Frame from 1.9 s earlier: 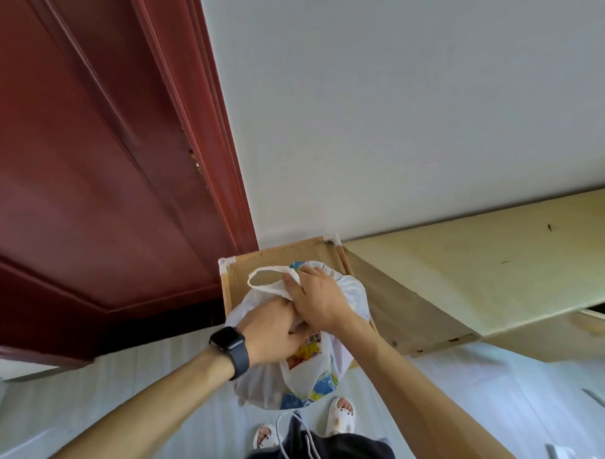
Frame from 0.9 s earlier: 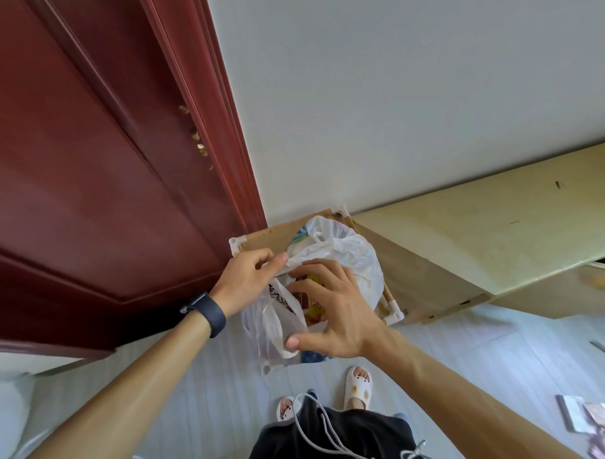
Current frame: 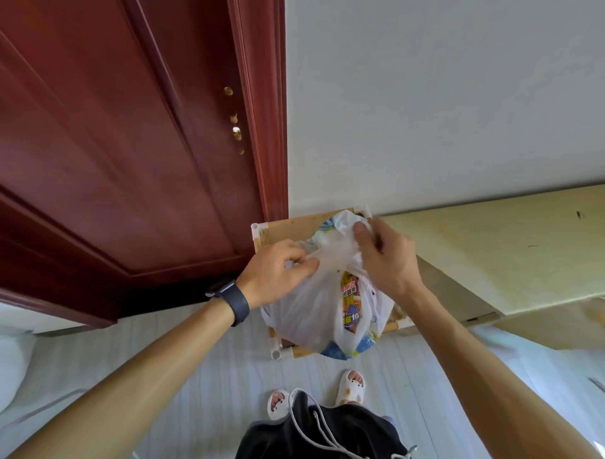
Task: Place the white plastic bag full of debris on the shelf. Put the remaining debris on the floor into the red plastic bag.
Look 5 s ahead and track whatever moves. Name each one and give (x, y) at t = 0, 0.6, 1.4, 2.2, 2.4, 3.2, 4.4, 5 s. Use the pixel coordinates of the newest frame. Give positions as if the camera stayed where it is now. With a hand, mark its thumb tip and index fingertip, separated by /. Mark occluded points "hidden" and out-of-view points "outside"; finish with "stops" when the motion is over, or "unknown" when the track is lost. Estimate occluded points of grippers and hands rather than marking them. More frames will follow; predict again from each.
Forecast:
white plastic bag full of debris: (329, 289) (328, 282) (335, 290) (323, 298) (345, 303) hidden hidden hidden
left hand: (317, 259)/(301, 277) (351, 224)/(341, 201) (383, 253)/(371, 230) (362, 297)/(352, 247) (395, 281)/(369, 241) unknown
right hand: (357, 228)/(364, 247) (379, 243)/(386, 264) (386, 249)/(389, 269) (371, 261)/(371, 245) (418, 267)/(416, 245) unknown

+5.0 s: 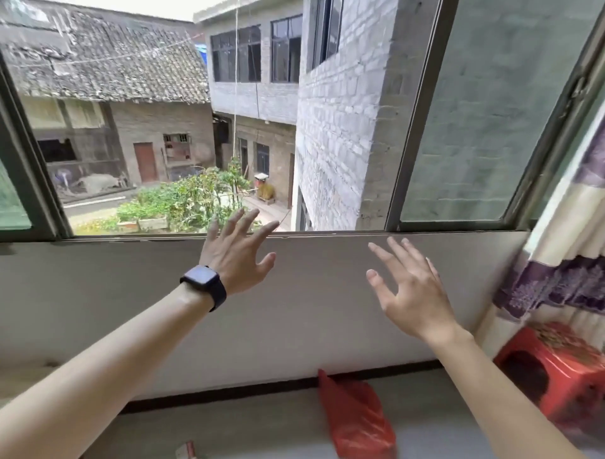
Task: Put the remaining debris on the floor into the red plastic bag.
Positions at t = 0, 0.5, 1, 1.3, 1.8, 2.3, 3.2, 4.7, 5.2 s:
red plastic bag: (357, 418) (357, 418) (357, 418) (357, 418) (338, 426) outside outside outside outside
left hand: (276, 249)/(277, 213) (310, 312)/(307, 303) (309, 394)/(302, 389) (323, 443)/(317, 432) outside/(313, 450) outside outside outside/(317, 453) (295, 450)/(291, 447)
right hand: (372, 270)/(372, 242) (370, 316)/(363, 308) (358, 380)/(354, 373) (352, 413)/(352, 395) (325, 458)/(330, 436) outside (326, 457)/(326, 457) outside outside/(331, 446)

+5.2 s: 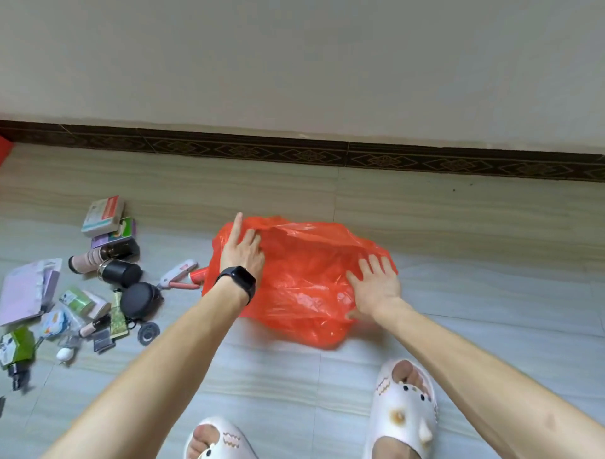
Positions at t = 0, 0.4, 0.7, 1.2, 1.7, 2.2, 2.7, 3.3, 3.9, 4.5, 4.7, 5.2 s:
red plastic bag: (301, 276) (322, 309) (337, 305) (340, 309) (320, 306) (321, 292) stops
round black case: (140, 300) (140, 300) (140, 300) (140, 300) (140, 300) (140, 300) (140, 300) (129, 329) (243, 268) (293, 309) stops
red tube with white cap: (199, 275) (199, 275) (199, 275) (199, 275) (199, 275) (199, 275) (199, 275) (177, 319) (312, 279) (320, 289) (322, 293) (328, 300)
white and pink folding tool: (178, 274) (178, 274) (178, 274) (178, 274) (178, 274) (178, 274) (178, 274) (178, 274) (178, 274) (178, 274) (178, 274) (209, 385)
left hand: (255, 256)/(256, 249) (267, 311)/(267, 288) (300, 276)/(292, 281) (279, 288)/(303, 264) (203, 262)/(211, 222) outside (121, 368)/(110, 327) (132, 340)/(142, 315) (245, 292)/(247, 253) (223, 297)/(230, 270) (133, 330)/(138, 304) (132, 357)/(130, 338)
right hand: (345, 310)/(346, 268) (371, 305)/(368, 285) (348, 294)/(346, 283) (373, 319)/(363, 264) (295, 266)/(282, 242) (44, 354)/(14, 315) (191, 314)/(182, 290) (173, 329)/(169, 300) (300, 284)/(308, 281) (283, 288)/(273, 266) (209, 304)/(195, 282) (201, 398)/(189, 382)

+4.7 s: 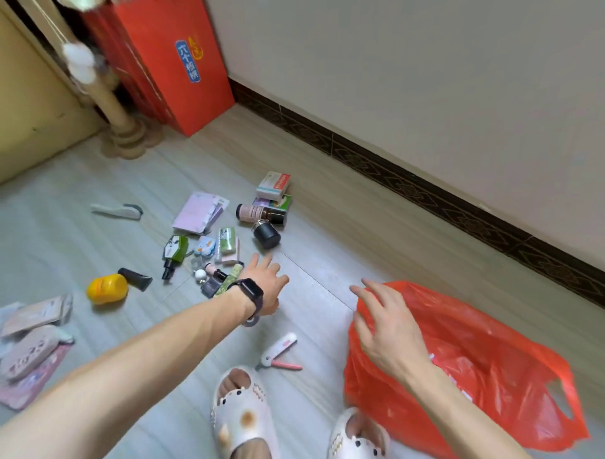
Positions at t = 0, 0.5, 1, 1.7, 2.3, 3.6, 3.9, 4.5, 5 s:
white and pink folding tool: (279, 352) (277, 361) (322, 344) (470, 371) (450, 349) stops
pale green cream tube: (230, 278) (245, 279) (256, 314) (422, 321) (406, 316) stops
keychain with dark disc and square tag: (212, 289) (212, 289) (247, 333) (247, 329) (247, 329) (276, 350) (376, 370) (455, 367) hidden
small pink bottle with black cap: (216, 273) (216, 273) (216, 273) (216, 273) (216, 273) (217, 321) (314, 298) (339, 325) (359, 347)
small clear bottle with white cap: (199, 271) (199, 271) (199, 271) (199, 271) (199, 271) (148, 326) stops
left hand: (275, 294)/(283, 274) (248, 310)/(251, 293) (245, 311)/(259, 312) (412, 322)/(429, 314) (303, 288)/(320, 266) (223, 327)/(218, 320) (320, 305)/(316, 296) (397, 369)/(407, 338) (255, 309)/(273, 276)
right hand: (358, 316)/(354, 289) (284, 382)/(280, 360) (312, 350)/(318, 352) (474, 368)/(467, 366) (395, 360)/(388, 340) (296, 360)/(293, 348) (366, 355)/(374, 354) (470, 386)/(455, 369) (342, 323)/(334, 305)

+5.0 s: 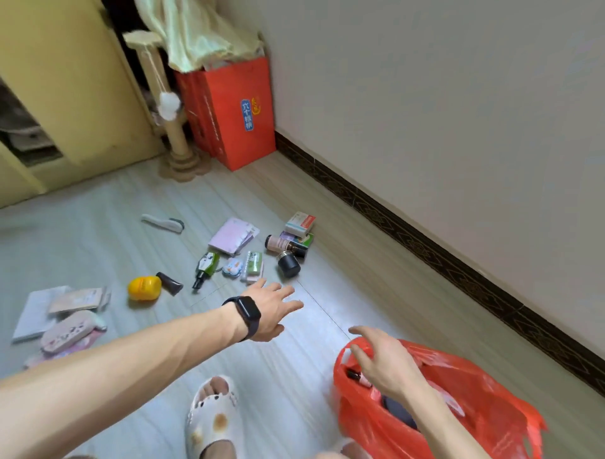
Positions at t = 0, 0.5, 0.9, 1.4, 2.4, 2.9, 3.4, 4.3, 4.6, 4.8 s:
round black case: (397, 410) (397, 410) (397, 410) (397, 410) (397, 410) (397, 410) (405, 407) (404, 421) stops
small clear bottle with white cap: (178, 326) (178, 326) (169, 329) (247, 330) (453, 441) outside outside stops
yellow rounded container: (144, 289) (144, 289) (144, 289) (153, 292) (407, 366) (390, 388) (441, 431) (392, 380) (399, 379) (399, 379)
left hand: (283, 321)/(301, 297) (166, 322)/(170, 302) (171, 375)/(153, 341) (155, 297)/(159, 278) (405, 384)/(412, 347) (400, 405)/(389, 367) (410, 423)/(402, 397) (354, 390)/(366, 354) (349, 337)/(347, 329) (277, 270)/(274, 261)
right hand: (353, 345)/(347, 329) (237, 318)/(231, 306) (170, 340)/(156, 324) (251, 337)/(232, 327) (447, 425)/(445, 433) (433, 456)/(439, 439) (438, 408)/(440, 419) (398, 389)/(398, 360) (371, 340)/(367, 317) (330, 305)/(325, 280)

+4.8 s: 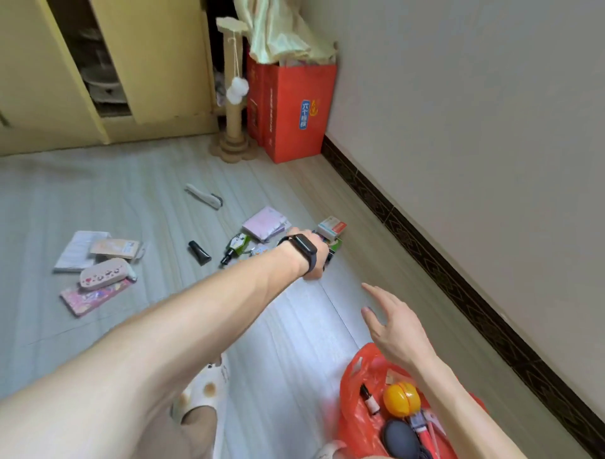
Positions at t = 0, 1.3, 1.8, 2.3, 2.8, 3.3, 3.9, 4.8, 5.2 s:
black jar with metal rim: (314, 266) (310, 290) (372, 308) (430, 433) outside (460, 444) (443, 440) (443, 440) hidden
light green cylindrical bottle: (281, 257) (267, 279) (317, 323) (389, 388) (392, 421) (386, 418) (386, 418) (386, 418) hidden
slim clear tube: (272, 257) (261, 271) (209, 299) (209, 299) (209, 299) (209, 299) (209, 299) (217, 299) (269, 277)
small pale pink box: (280, 268) (280, 268) (280, 268) (280, 268) (280, 268) (280, 268) (280, 268) (263, 323) hidden
left hand: (319, 263)/(316, 254) (258, 284)/(272, 276) (299, 278)/(310, 273) (391, 387)/(391, 379) (369, 435)/(384, 400) (373, 418)/(376, 402) (230, 268)/(237, 258) (210, 310)/(221, 303) (260, 285)/(276, 284)
right hand: (364, 308)/(362, 283) (302, 294)/(308, 280) (364, 314)/(366, 288) (419, 421)/(425, 425) (452, 447)/(452, 458) (439, 454)/(437, 421) (299, 319)/(295, 298) (262, 336)/(256, 322) (342, 336)/(341, 337)

